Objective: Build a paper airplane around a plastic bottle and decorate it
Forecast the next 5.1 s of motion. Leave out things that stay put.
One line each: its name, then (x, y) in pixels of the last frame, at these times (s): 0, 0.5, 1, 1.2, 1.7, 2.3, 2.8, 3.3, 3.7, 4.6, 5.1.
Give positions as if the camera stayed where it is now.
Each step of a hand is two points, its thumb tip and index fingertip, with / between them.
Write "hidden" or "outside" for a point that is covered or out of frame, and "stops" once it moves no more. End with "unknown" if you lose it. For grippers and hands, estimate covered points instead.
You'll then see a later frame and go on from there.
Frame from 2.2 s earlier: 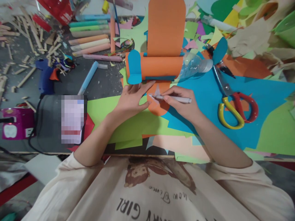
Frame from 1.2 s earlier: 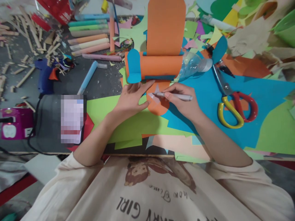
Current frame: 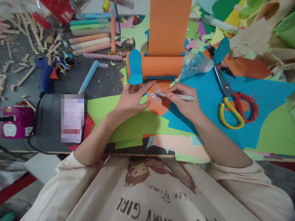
white marker pen: (175, 96) (173, 98) (175, 97) (176, 97) (174, 98) (179, 102) (174, 106) (174, 109) (174, 111) (175, 106) (174, 110)
right hand: (164, 93)/(166, 98) (162, 94)/(164, 99) (165, 94)/(165, 98) (166, 94)/(166, 98) (164, 96)/(164, 101) (167, 100)/(163, 99) (161, 105)/(161, 105) (161, 109)/(160, 111) (161, 110)/(162, 113) (162, 105)/(163, 106) (161, 110)/(162, 112)

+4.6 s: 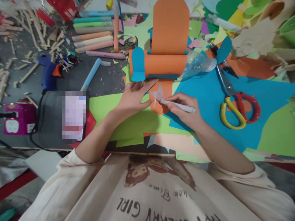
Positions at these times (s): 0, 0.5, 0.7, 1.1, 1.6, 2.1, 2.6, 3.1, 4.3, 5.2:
white marker pen: (177, 105) (176, 109) (176, 111) (178, 106) (177, 108) (180, 107) (178, 107) (184, 104) (179, 106) (179, 108)
right hand: (164, 103)/(165, 105) (163, 108)/(163, 110) (163, 110)/(164, 112) (166, 103)/(167, 106) (165, 106)/(165, 109) (168, 105)/(167, 108) (167, 104)/(166, 108) (172, 100)/(170, 103) (163, 104)/(167, 108) (163, 106)/(166, 110)

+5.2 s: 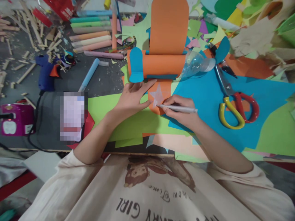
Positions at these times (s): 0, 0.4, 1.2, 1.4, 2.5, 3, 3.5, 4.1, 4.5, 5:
white marker pen: (178, 108) (179, 108) (179, 108) (178, 109) (188, 92) (187, 94) (190, 93) (184, 97) stops
right hand: (161, 107)/(165, 111) (162, 106)/(166, 111) (162, 108)/(166, 111) (161, 108)/(164, 112) (171, 87)/(175, 93) (169, 87)/(176, 97) (175, 86)/(177, 95) (166, 95)/(172, 101) stops

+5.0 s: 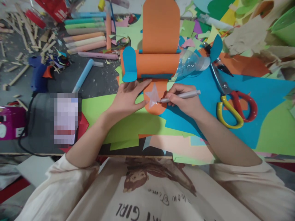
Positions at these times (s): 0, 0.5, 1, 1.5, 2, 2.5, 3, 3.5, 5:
right hand: (163, 96)/(169, 101) (169, 89)/(166, 98) (160, 97)/(165, 103) (161, 98)/(168, 104) (160, 97)/(167, 104) (161, 99)/(167, 105) (162, 95)/(169, 101) (160, 101)/(169, 107) (160, 100)/(172, 107)

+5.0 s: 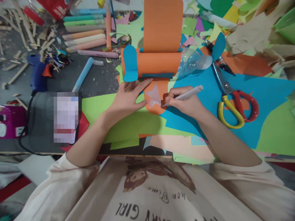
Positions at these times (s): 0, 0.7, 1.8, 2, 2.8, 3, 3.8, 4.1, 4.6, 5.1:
white marker pen: (183, 96) (181, 98) (196, 90) (185, 91) (184, 93) (185, 92) (183, 91) (184, 92) (187, 90) (185, 92)
right hand: (161, 99)/(173, 106) (160, 99)/(166, 105) (173, 87)/(175, 96) (168, 91)/(169, 91) (164, 95)/(168, 98) (165, 95)/(168, 97) (164, 92)/(166, 93) (164, 93)/(166, 96) (165, 90)/(169, 93) (165, 93)/(168, 96)

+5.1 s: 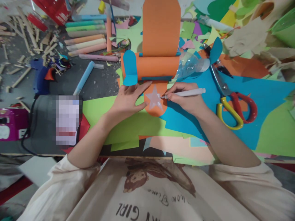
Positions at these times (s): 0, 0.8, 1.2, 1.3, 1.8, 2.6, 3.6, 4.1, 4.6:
right hand: (165, 95)/(167, 99) (165, 94)/(168, 97) (167, 92)/(171, 96) (167, 93)/(170, 96) (164, 96)/(167, 100) (166, 93)/(168, 95) (167, 93)/(170, 98) (168, 92)/(170, 96) (170, 91)/(172, 95)

